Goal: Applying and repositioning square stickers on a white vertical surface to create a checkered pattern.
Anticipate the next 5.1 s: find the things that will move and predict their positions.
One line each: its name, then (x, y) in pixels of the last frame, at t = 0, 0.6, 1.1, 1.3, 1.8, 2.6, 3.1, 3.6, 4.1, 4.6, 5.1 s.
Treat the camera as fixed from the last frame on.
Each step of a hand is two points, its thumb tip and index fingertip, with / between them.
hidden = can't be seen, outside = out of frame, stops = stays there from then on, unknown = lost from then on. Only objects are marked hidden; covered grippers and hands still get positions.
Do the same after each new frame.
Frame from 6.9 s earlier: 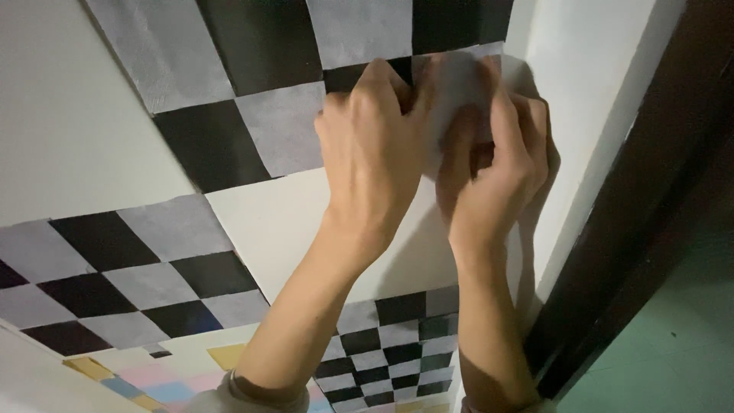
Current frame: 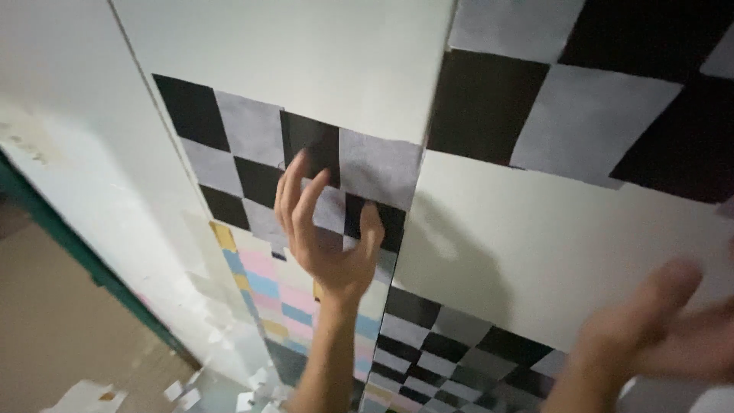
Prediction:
left hand: (364, 202)/(328, 179) (357, 243)/(330, 214) (356, 251)/(346, 226) (360, 256)/(349, 229) (359, 259)/(352, 237) (360, 266)/(353, 243) (360, 264)/(354, 243) stops

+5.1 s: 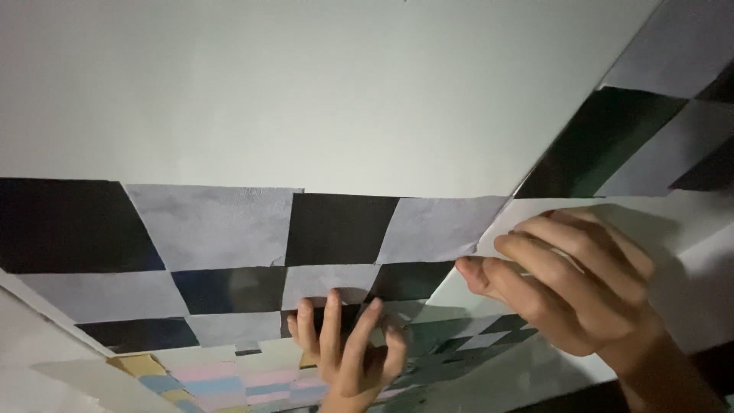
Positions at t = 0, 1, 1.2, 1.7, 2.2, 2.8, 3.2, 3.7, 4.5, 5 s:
grey marbled square sticker: (439, 229) (436, 229) (438, 228) (447, 236) (442, 261) (448, 257) (429, 266) (448, 248) (430, 241) (424, 240)
left hand: (390, 324)/(379, 306) (450, 275)/(433, 254) (434, 268)/(431, 257) (414, 286)/(399, 275) (385, 338)/(370, 291) (404, 336)/(380, 287) (396, 325)/(382, 289) (375, 259)/(405, 215) (367, 264)/(395, 211) (349, 268)/(366, 225)
right hand: (462, 263)/(489, 263) (478, 273)/(511, 255) (459, 276)/(489, 261) (464, 283)/(489, 282) (449, 341)/(469, 380) (480, 336)/(493, 372) (447, 341)/(466, 371) (485, 268)/(497, 253) (485, 253)/(491, 260) (463, 270)/(494, 273)

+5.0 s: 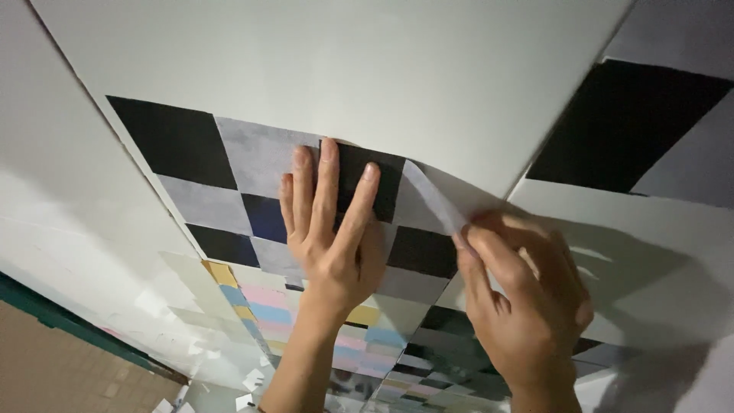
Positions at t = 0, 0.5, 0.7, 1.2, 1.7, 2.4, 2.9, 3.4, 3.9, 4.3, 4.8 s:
grey marbled square sticker: (432, 202) (457, 210) (461, 213) (456, 201) (459, 199) (569, 308) (574, 271) (592, 244) (595, 231) (586, 232) (584, 228)
left hand: (361, 211)/(373, 172) (376, 214)/(376, 176) (375, 210)/(374, 175) (383, 215)/(375, 176) (381, 217)/(377, 177) (382, 290)/(398, 238) (567, 253)/(544, 243) (567, 223)/(541, 215) (564, 199)/(537, 205) (566, 198)/(534, 208) (569, 191)/(518, 231)
right hand: (461, 233)/(478, 234) (485, 232)/(462, 230) (451, 236)/(440, 230) (449, 225)/(456, 215) (475, 222)/(490, 208) (628, 333)/(594, 387) (592, 302)/(649, 266) (648, 229)/(637, 227) (645, 212)/(675, 246) (639, 205)/(660, 244) (627, 190)/(661, 238)

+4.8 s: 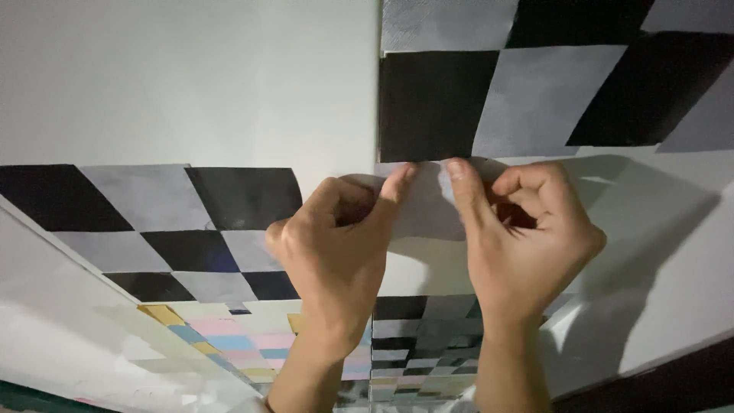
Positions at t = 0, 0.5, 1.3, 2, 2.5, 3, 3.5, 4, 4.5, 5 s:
left hand: (406, 169)/(376, 214) (391, 221)/(368, 242) (298, 185)/(254, 225) (270, 183)/(251, 226) (276, 205)/(215, 178) (276, 169)/(226, 163) (277, 177)/(235, 169) (272, 180)/(235, 186) (278, 173)/(235, 184) (256, 172)/(225, 186)
right hand: (456, 158)/(491, 194) (451, 206)/(489, 233) (474, 215)/(481, 171) (457, 223)/(466, 195) (443, 225)/(450, 212) (442, 224)/(449, 214) (442, 225)/(450, 212) (441, 227)/(446, 211) stops

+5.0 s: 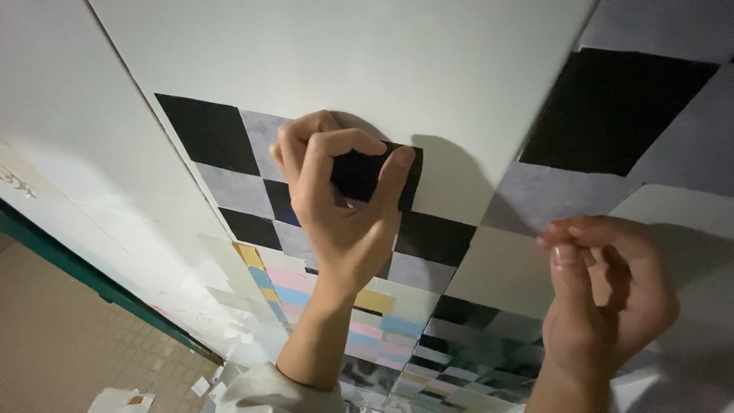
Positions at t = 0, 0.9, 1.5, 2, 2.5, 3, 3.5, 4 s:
left hand: (407, 144)/(380, 152) (403, 205)/(373, 203) (333, 224)/(278, 198) (330, 224)/(281, 197) (333, 223)/(285, 196) (334, 224)/(289, 197) (334, 226)/(290, 198) (330, 230)/(290, 199)
right hand: (561, 242)/(572, 231) (489, 251)/(497, 238) (304, 146)/(304, 123) (281, 127)/(307, 131) (289, 119)/(306, 126) (289, 121)/(306, 121) (297, 120)/(305, 134) (294, 183)/(315, 169)

